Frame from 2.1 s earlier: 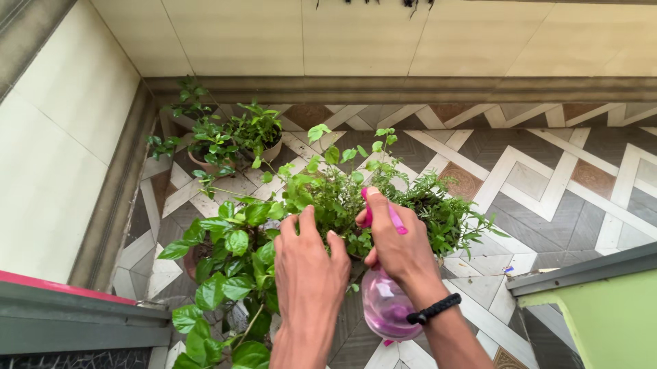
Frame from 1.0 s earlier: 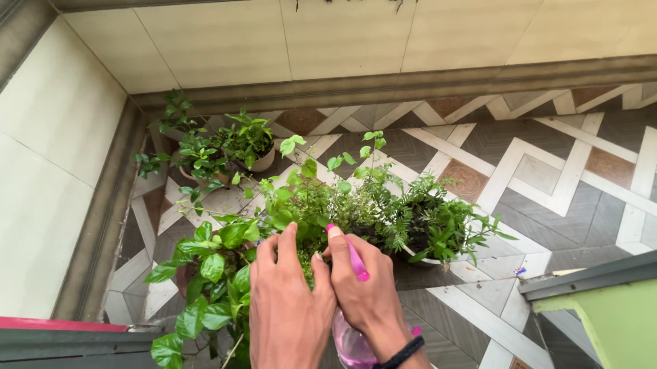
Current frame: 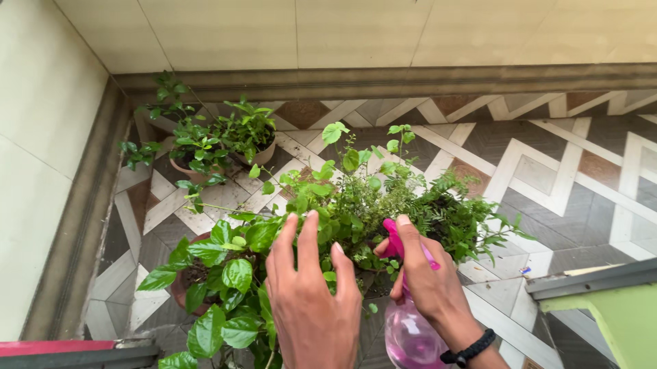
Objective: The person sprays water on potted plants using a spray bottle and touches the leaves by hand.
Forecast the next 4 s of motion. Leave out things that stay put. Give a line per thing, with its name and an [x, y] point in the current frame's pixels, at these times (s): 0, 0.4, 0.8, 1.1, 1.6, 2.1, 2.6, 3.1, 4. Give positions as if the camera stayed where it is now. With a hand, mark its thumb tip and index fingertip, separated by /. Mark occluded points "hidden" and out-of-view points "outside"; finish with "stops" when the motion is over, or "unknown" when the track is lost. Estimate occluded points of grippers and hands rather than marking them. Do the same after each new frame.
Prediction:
pink spray bottle: [409, 310] [422, 302] [432, 314] [429, 328] [418, 327] [425, 324] [431, 317] [430, 316] [440, 318]
left hand: [336, 251]/[308, 214] [327, 266]/[289, 233] [343, 254]/[313, 223] [340, 258]/[315, 226] [348, 262]/[324, 231] [349, 261]/[328, 231] [347, 263]/[327, 233] [346, 263]/[326, 233] [350, 265]/[332, 235]
right hand: [406, 217]/[381, 257] [422, 212]/[395, 252] [440, 221]/[397, 249] [426, 227]/[397, 271] [416, 235]/[394, 281] [424, 235]/[395, 275] [426, 228]/[399, 263] [418, 228]/[393, 263] [431, 224]/[407, 272]

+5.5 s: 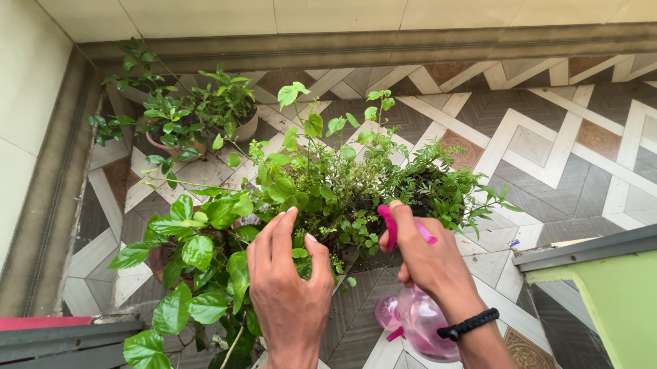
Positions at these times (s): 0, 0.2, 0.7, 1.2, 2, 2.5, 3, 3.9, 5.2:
pink spray bottle: [422, 298] [429, 307] [415, 293] [405, 277] [412, 283] [421, 291] [413, 286] stops
left hand: [307, 240]/[287, 209] [308, 239]/[287, 210] [307, 240]/[286, 211] [306, 240]/[284, 211] [304, 239]/[284, 211] [303, 240]/[284, 212] [301, 240]/[275, 202] [306, 244]/[289, 200] [308, 246]/[288, 202]
right hand: [397, 197]/[389, 252] [396, 212]/[397, 269] [394, 201]/[374, 234] [403, 192]/[367, 222] [398, 199]/[369, 232] [412, 201]/[398, 244] [394, 200]/[371, 216] [387, 199]/[371, 253] [393, 195]/[380, 252]

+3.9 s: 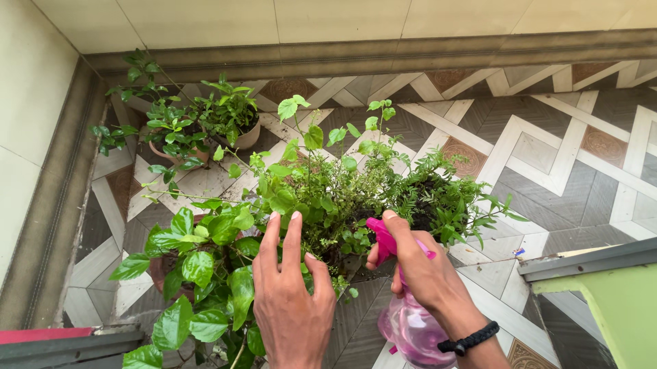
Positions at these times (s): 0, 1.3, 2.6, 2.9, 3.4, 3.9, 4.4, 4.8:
right hand: [391, 212]/[375, 266] [397, 207]/[385, 265] [388, 208]/[386, 274] [385, 208]/[376, 260] [395, 205]/[390, 267] [391, 207]/[389, 262] [391, 206]/[386, 262] [381, 214]/[378, 263]

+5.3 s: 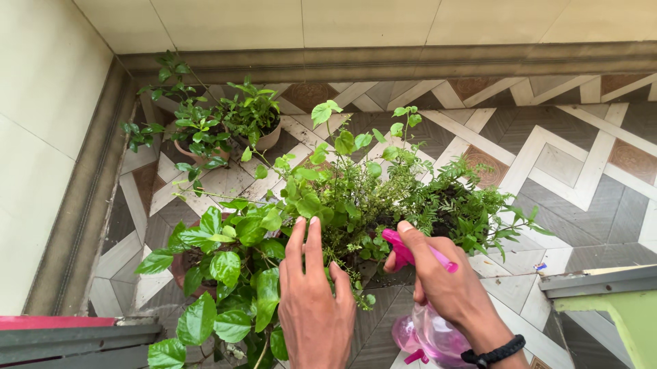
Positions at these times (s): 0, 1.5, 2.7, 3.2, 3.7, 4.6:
pink spray bottle: [435, 313] [447, 308] [442, 310] [436, 306] [434, 306] [417, 309]
left hand: [333, 267]/[311, 218] [335, 266]/[313, 217] [336, 268]/[314, 220] [335, 267]/[314, 223] [335, 266]/[314, 222] [343, 259]/[327, 215]
right hand: [403, 222]/[394, 272] [447, 214]/[429, 268] [431, 214]/[416, 270] [427, 217]/[400, 262] [415, 215]/[401, 268] [408, 221]/[380, 259]

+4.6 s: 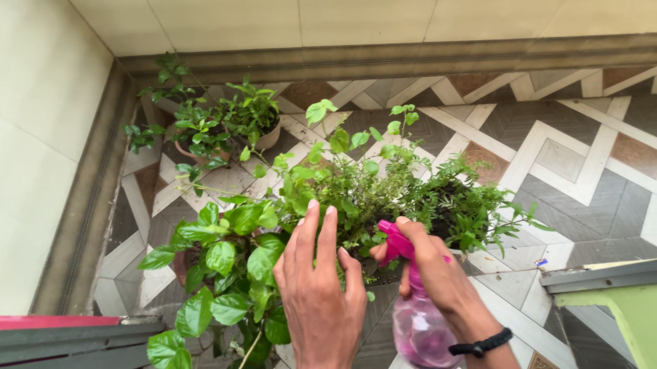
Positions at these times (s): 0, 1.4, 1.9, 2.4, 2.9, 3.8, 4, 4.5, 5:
pink spray bottle: [418, 302] [520, 295] [509, 297] [501, 298] [471, 292] [418, 301] [397, 308] [398, 307] [406, 299]
left hand: [343, 254]/[326, 211] [419, 239]/[402, 199] [398, 213]/[398, 173] [389, 211]/[381, 182] [368, 231]/[360, 191] [293, 263]/[241, 246] [310, 260]/[261, 242] [303, 266]/[258, 241] [304, 266]/[264, 239]
right hand: [407, 216]/[381, 255] [506, 225]/[495, 244] [503, 215]/[482, 252] [520, 209]/[491, 257] [489, 200]/[455, 244] [394, 209]/[377, 253] [368, 220]/[359, 263] [379, 216]/[370, 261] [397, 205]/[384, 253]

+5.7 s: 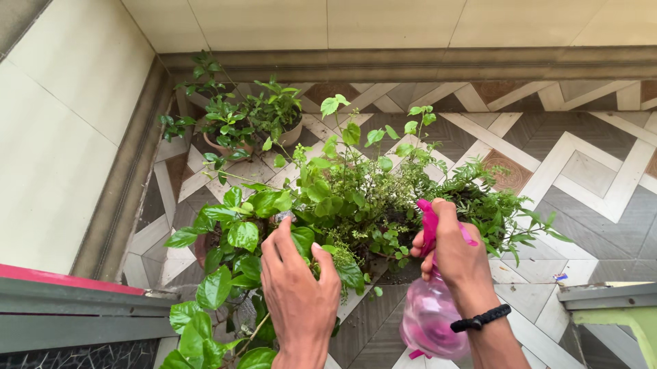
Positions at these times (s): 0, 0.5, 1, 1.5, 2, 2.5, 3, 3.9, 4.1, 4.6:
pink spray bottle: [432, 291] [423, 295] [418, 299] [412, 296] [411, 296] [422, 293] [425, 291] [436, 296] [442, 290] [407, 259]
left hand: [314, 247]/[283, 219] [313, 245]/[282, 216] [311, 246]/[279, 216] [311, 245]/[280, 216] [311, 245]/[281, 216] [302, 243]/[271, 217] [303, 244]/[274, 218] [312, 242]/[280, 213] [313, 241]/[279, 216] [411, 246]/[375, 185]
right hand: [440, 199]/[416, 242] [396, 213]/[382, 256] [379, 223]/[376, 266] [382, 217]/[376, 262] [384, 213]/[375, 256] [397, 207]/[391, 252] [404, 207]/[396, 254] [428, 203]/[415, 250] [414, 202]/[413, 237] [403, 193]/[391, 190]

